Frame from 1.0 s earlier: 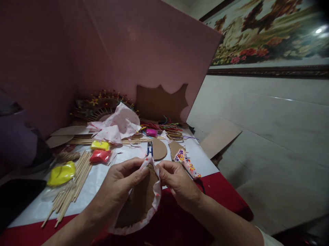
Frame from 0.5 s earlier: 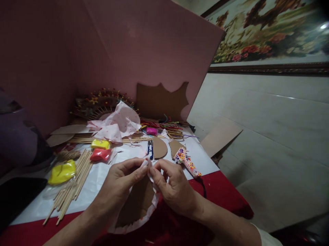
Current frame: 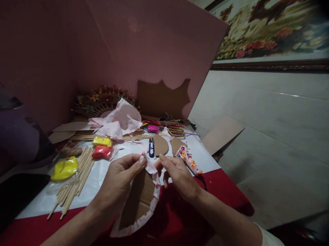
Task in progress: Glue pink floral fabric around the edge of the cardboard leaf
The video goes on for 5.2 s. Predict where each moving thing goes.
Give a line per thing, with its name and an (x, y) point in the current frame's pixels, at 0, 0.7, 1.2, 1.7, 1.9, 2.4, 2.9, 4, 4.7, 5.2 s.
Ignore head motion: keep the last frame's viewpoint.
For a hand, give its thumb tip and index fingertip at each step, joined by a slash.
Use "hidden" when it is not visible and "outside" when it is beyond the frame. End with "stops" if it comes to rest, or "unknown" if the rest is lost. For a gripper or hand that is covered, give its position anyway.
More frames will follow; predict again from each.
cardboard leaf edged with pink floral fabric: (139, 198) (146, 194) (140, 177) (126, 162) (126, 161) (128, 164) (130, 166) (135, 170) (137, 173) (138, 173)
dark blue thread snips: (152, 146) (152, 146) (152, 146) (155, 149) (156, 149) (158, 151) (170, 130) (162, 172) (163, 175) (165, 175)
left hand: (148, 160)/(149, 165) (147, 154)/(154, 154) (150, 163)/(147, 161) (131, 148)/(128, 142) (131, 147)/(129, 141) (134, 150)/(131, 143) (135, 151)/(134, 146) (144, 155)/(141, 151) (146, 161)/(144, 157) (147, 162)/(146, 155)
right hand: (158, 157)/(155, 176) (159, 159)/(161, 175) (175, 140)/(169, 152) (144, 146)/(146, 141) (143, 148)/(145, 143) (148, 141)/(151, 139) (167, 126)/(167, 134) (160, 158)/(152, 173) (162, 170)/(158, 179) (165, 168)/(159, 181)

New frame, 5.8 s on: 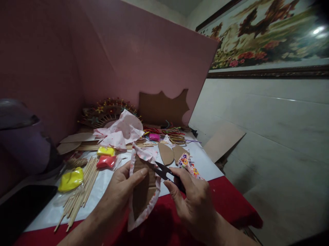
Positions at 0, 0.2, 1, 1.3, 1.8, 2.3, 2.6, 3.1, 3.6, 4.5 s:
cardboard leaf edged with pink floral fabric: (143, 187) (145, 189) (146, 190) (146, 191) (146, 193) (148, 195) (147, 197) (148, 198) stops
left hand: (151, 170)/(150, 165) (152, 172)/(151, 167) (154, 173)/(152, 168) (154, 175)/(153, 169) (155, 175)/(155, 171) (157, 178)/(158, 174) (159, 181)/(159, 177) (159, 182)/(160, 180) stops

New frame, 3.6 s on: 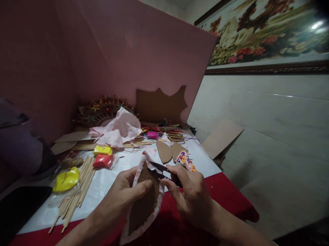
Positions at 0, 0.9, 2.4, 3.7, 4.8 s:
cardboard leaf edged with pink floral fabric: (144, 198) (146, 198) (147, 198) (148, 199) (147, 192)
dark blue thread snips: (166, 173) (165, 173) (163, 174) (162, 171) (179, 171)
right hand: (166, 180)/(166, 171) (167, 179)/(166, 171) (166, 180)/(162, 174) (165, 180)/(161, 171) (169, 174)/(180, 180)

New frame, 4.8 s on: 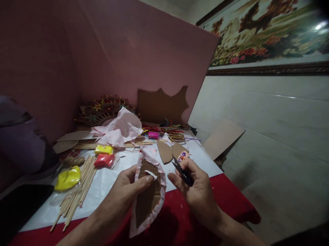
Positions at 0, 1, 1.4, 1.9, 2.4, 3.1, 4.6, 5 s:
cardboard leaf edged with pink floral fabric: (148, 191) (138, 180) (129, 175) (141, 181) (149, 188) (149, 189) (155, 200) (155, 206)
dark blue thread snips: (181, 171) (175, 149) (162, 152) hidden hidden hidden (149, 158) (149, 158)
left hand: (156, 177)/(158, 176) (144, 164)/(141, 162) (134, 159)/(132, 156) (148, 164)/(145, 163) (154, 171)/(156, 170) (151, 169)/(152, 163) (153, 171)/(155, 169) (153, 173)/(154, 176)
right hand: (170, 174)/(181, 180) (172, 152)/(168, 151) (162, 156)/(162, 156) (154, 142)/(151, 158) (160, 156)/(163, 173) (155, 161)/(160, 173) (156, 174)/(159, 177) (155, 180)/(158, 182)

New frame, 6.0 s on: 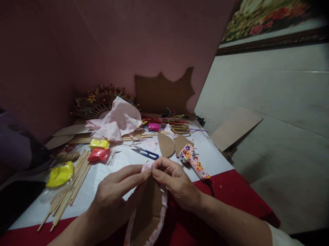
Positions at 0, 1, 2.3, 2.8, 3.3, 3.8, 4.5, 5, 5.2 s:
cardboard leaf edged with pink floral fabric: (148, 208) (148, 212) (164, 217) (167, 214) (169, 192) (167, 193) (168, 190) (163, 191) (161, 193)
left hand: (140, 183)/(154, 173) (148, 170)/(144, 187) (148, 173)/(144, 188) (148, 172)/(145, 187) (142, 174)/(146, 175) (145, 175)/(148, 181) (143, 167)/(150, 166) (141, 166)/(149, 166) (140, 167)/(147, 167)
right hand: (153, 169)/(154, 174) (151, 173)/(151, 180) (148, 178)/(151, 177) (148, 174)/(150, 168) (153, 186)/(158, 177) (155, 190)/(160, 179) (154, 178)/(153, 169) (150, 179)/(156, 171) (148, 182)/(155, 174)

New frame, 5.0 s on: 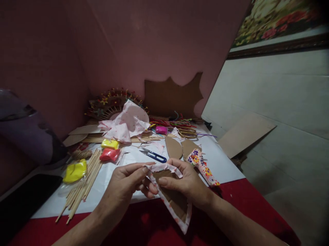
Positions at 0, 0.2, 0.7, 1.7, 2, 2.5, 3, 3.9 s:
cardboard leaf edged with pink floral fabric: (173, 193) (171, 196) (170, 196) (160, 206) (164, 215) (163, 219) (159, 219) (160, 220)
floral-patterned hot glue gun: (201, 164) (201, 164) (201, 164) (206, 159) (224, 158) (182, 184) stops
left hand: (152, 167)/(158, 168) (151, 168)/(157, 168) (151, 167)/(155, 163) (151, 167)/(150, 159) (157, 176)/(156, 168) (159, 179)/(162, 169) (158, 180)/(163, 171) (160, 180)/(164, 171)
right hand: (161, 181)/(166, 174) (159, 183)/(165, 176) (161, 177)/(158, 169) (204, 165)/(206, 160) (214, 162)/(204, 164) (179, 202)/(174, 198) (173, 197)/(180, 205) (175, 196)/(175, 204)

